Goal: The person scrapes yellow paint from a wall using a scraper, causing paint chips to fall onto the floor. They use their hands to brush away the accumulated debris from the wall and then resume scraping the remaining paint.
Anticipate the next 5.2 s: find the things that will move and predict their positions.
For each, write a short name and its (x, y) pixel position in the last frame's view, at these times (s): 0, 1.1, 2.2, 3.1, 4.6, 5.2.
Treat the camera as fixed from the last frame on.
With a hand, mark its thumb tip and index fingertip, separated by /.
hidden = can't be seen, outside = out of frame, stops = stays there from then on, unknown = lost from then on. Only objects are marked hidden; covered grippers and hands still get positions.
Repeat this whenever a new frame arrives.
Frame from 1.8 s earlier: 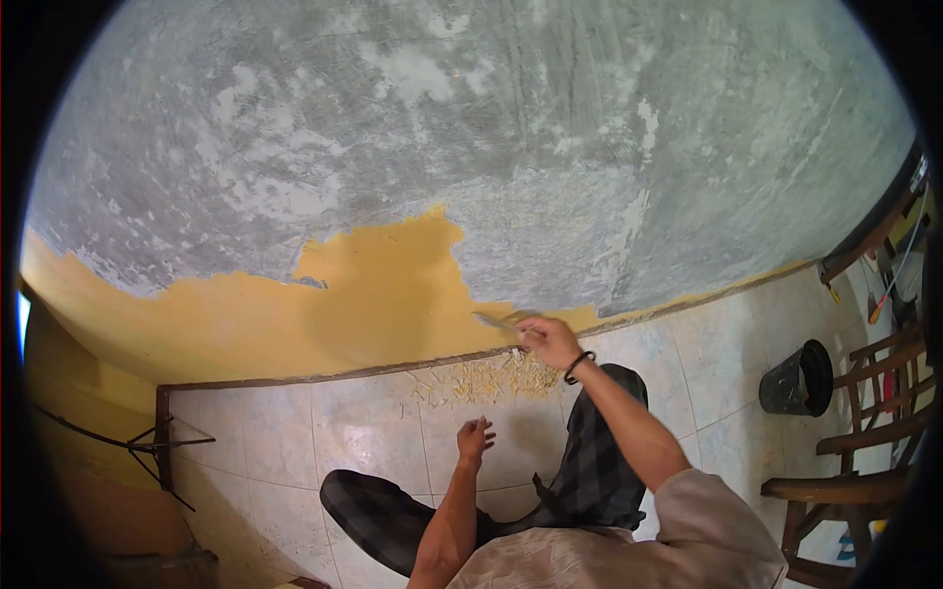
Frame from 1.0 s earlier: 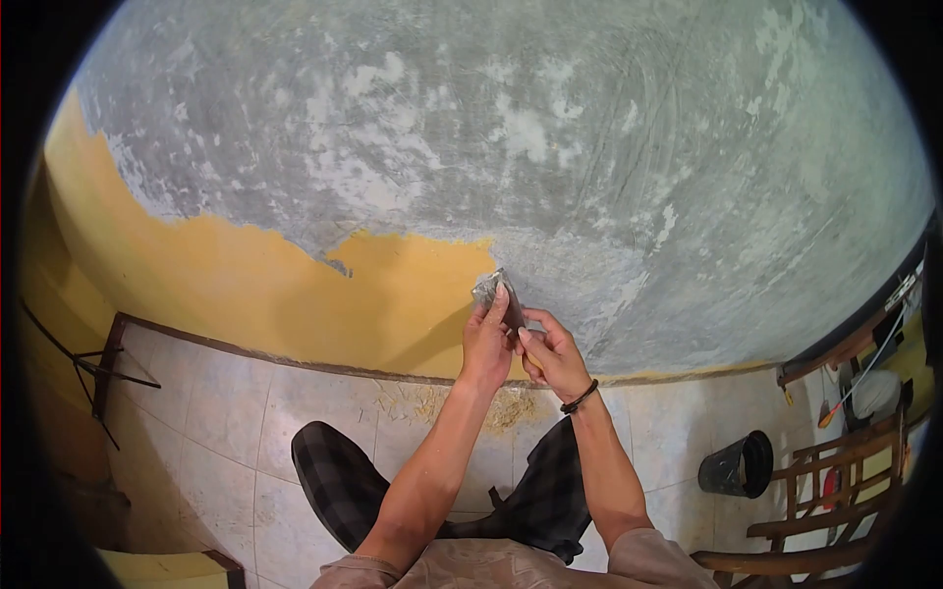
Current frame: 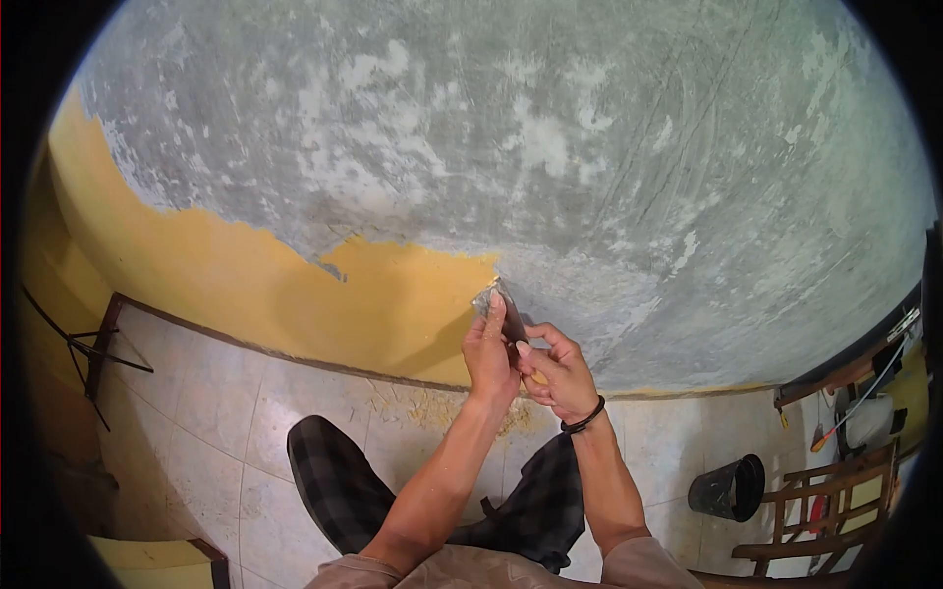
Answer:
metal paint scraper with yellow handle: (513, 328) (508, 316) (506, 296) (509, 302) (503, 308) (461, 301)
left hand: (498, 298)/(509, 319) (488, 284)/(509, 314) (485, 266)/(515, 295) (487, 284)/(517, 306) (467, 278)/(497, 300) (443, 276)/(468, 296)
right hand: (528, 349)/(524, 336) (524, 335)/(520, 324) (527, 308)/(519, 301) (528, 329)/(524, 321) (504, 327)/(502, 318) (469, 323)/(470, 314)

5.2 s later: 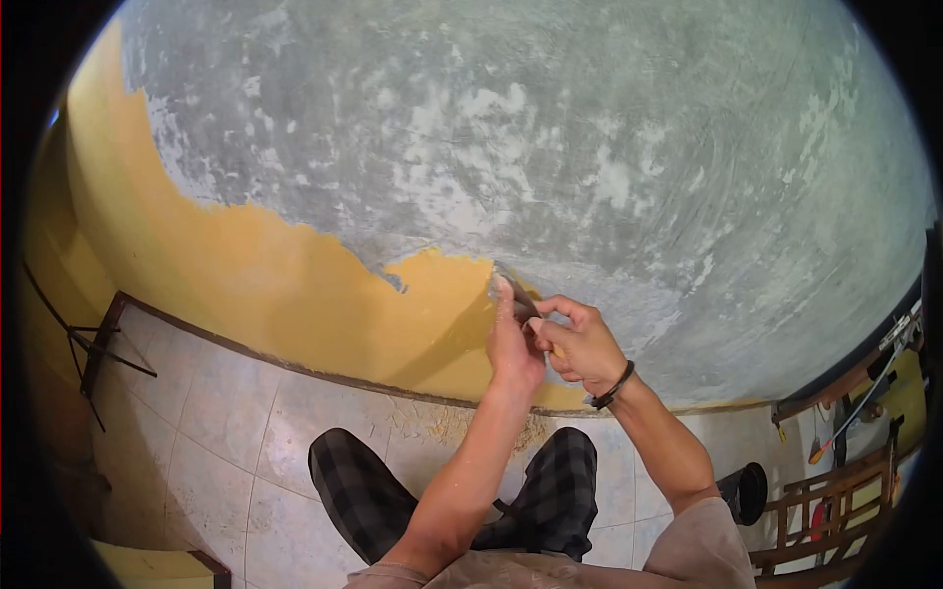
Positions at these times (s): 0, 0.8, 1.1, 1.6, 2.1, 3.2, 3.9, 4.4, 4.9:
metal paint scraper with yellow handle: (528, 311) (553, 313) (553, 310) (556, 318) (566, 319) (492, 459) (456, 444) (650, 377) (533, 330)
left hand: (508, 289)/(528, 308) (527, 291)/(548, 314) (526, 288)/(547, 314) (532, 293)/(553, 317) (534, 294)/(557, 314) (477, 440)/(489, 451) (445, 426)/(463, 443) (507, 443)/(518, 456) (482, 453)/(491, 461)
right hand: (541, 327)/(538, 321) (563, 329)/(561, 324) (563, 326)/(561, 319) (566, 335)/(564, 327) (571, 332)/(568, 326) (494, 469)/(493, 459) (454, 453)/(457, 445) (654, 395)/(648, 381) (547, 345)/(541, 334)

